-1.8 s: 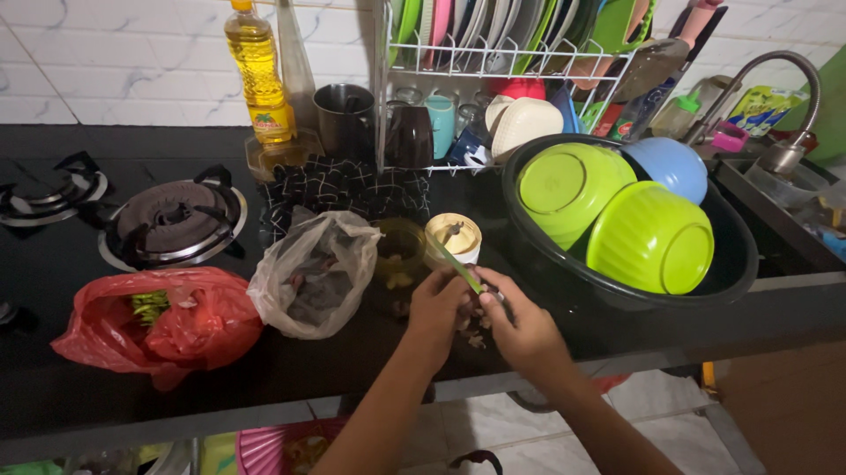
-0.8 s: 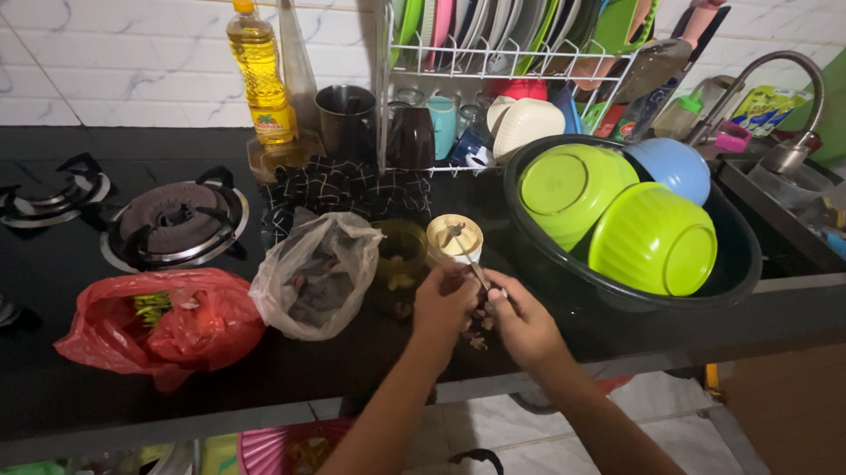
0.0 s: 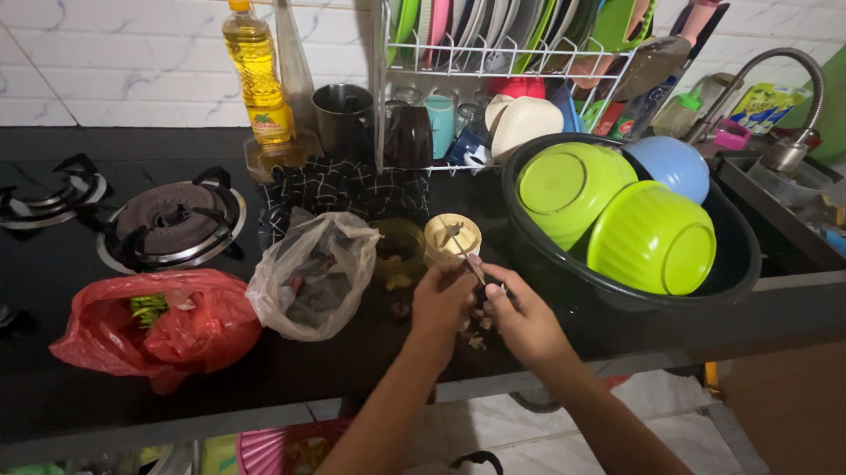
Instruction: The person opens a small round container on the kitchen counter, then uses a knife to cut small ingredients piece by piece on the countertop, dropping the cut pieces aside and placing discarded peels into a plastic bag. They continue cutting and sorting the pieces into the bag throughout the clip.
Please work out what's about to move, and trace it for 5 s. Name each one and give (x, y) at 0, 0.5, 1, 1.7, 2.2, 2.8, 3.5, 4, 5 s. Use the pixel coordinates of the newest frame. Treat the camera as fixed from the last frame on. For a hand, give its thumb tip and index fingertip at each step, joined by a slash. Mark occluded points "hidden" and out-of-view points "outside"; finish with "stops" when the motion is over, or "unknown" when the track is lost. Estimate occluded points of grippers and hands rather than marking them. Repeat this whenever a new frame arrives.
green knife with teal handle: (481, 281) (487, 278) (500, 278) (524, 286) (499, 277) (506, 275) (505, 273) (514, 283) (493, 276)
left hand: (472, 275)/(469, 266) (476, 278)/(476, 273) (468, 282)/(474, 274) (412, 217)/(406, 227) (469, 259)/(464, 243) (490, 264)/(490, 253) (491, 272)/(489, 258) (485, 264)/(495, 254) (475, 271)/(482, 264)
right hand: (490, 290)/(483, 271) (499, 282)/(479, 272) (512, 274)/(492, 265) (508, 293)/(506, 302) (513, 275)/(492, 259) (520, 287)/(503, 262) (512, 281)/(499, 260) (522, 273)/(497, 252) (501, 284)/(493, 261)

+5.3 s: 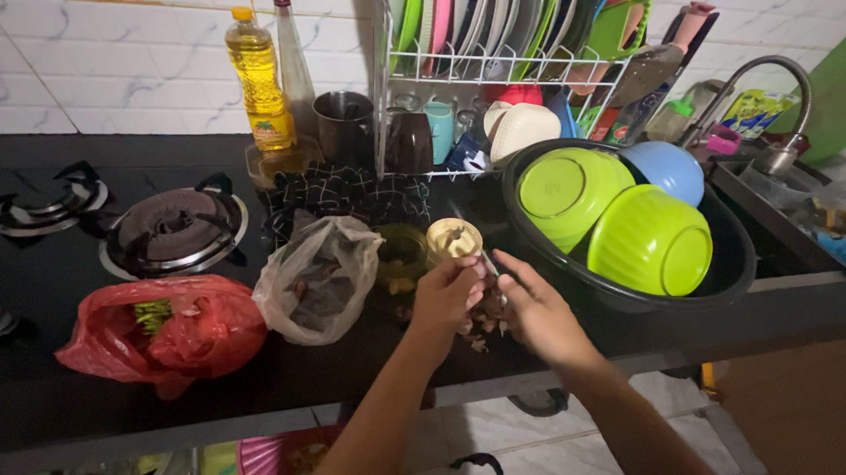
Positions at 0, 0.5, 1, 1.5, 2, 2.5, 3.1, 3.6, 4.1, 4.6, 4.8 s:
green knife with teal handle: (497, 280) (509, 280) (531, 263) (522, 277) (489, 288) (501, 274) (442, 290) (444, 298) (486, 289) (501, 300) (496, 294)
small purple shallot: hidden hidden hidden hidden (445, 306) (460, 290) (406, 300) (425, 284) (468, 278) (483, 277) (483, 282)
left hand: (477, 270)/(483, 261) (473, 270)/(484, 263) (465, 270)/(471, 284) (414, 214)/(404, 208) (442, 312)/(436, 302) (464, 304)/(459, 284) (389, 296)/(393, 288) (420, 294)/(419, 279) (467, 283)/(471, 273) (475, 281)/(480, 272) (477, 281)/(482, 271)
right hand: (507, 281)/(493, 262) (520, 282)/(509, 262) (508, 288)/(520, 294) (508, 296)/(509, 292) (463, 302)/(460, 305) (475, 288)/(459, 292) (422, 297)/(421, 306) (456, 298)/(436, 282) (494, 295)/(475, 276) (505, 290)/(488, 271) (502, 295)/(491, 276)

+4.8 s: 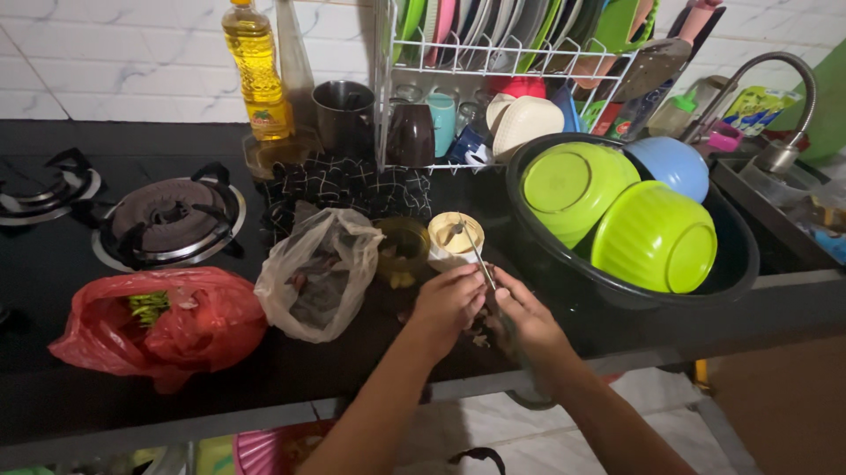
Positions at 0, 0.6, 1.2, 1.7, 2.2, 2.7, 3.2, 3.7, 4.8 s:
green knife with teal handle: (494, 289) (502, 291) (494, 277) (498, 279) (486, 276) (483, 276) (492, 274) (509, 277) (511, 276)
small reddish shallot: (403, 317) (403, 317) (403, 317) (403, 317) (403, 317) (403, 317) (403, 317) hidden (489, 261)
left hand: (475, 276)/(481, 266) (477, 276)/(485, 269) (483, 277)/(486, 286) (472, 263)/(481, 257) (461, 277)/(467, 269) (464, 272)/(469, 268) (422, 231)/(418, 223) (412, 314)/(411, 305) (478, 267)/(479, 251)
right hand: (500, 290)/(489, 271) (512, 291)/(491, 276) (503, 284)/(483, 275) (509, 280)/(486, 270) (498, 281)/(486, 266) (494, 284)/(476, 266) (502, 281)/(484, 274) (487, 290)/(494, 299) (520, 269)/(489, 253)

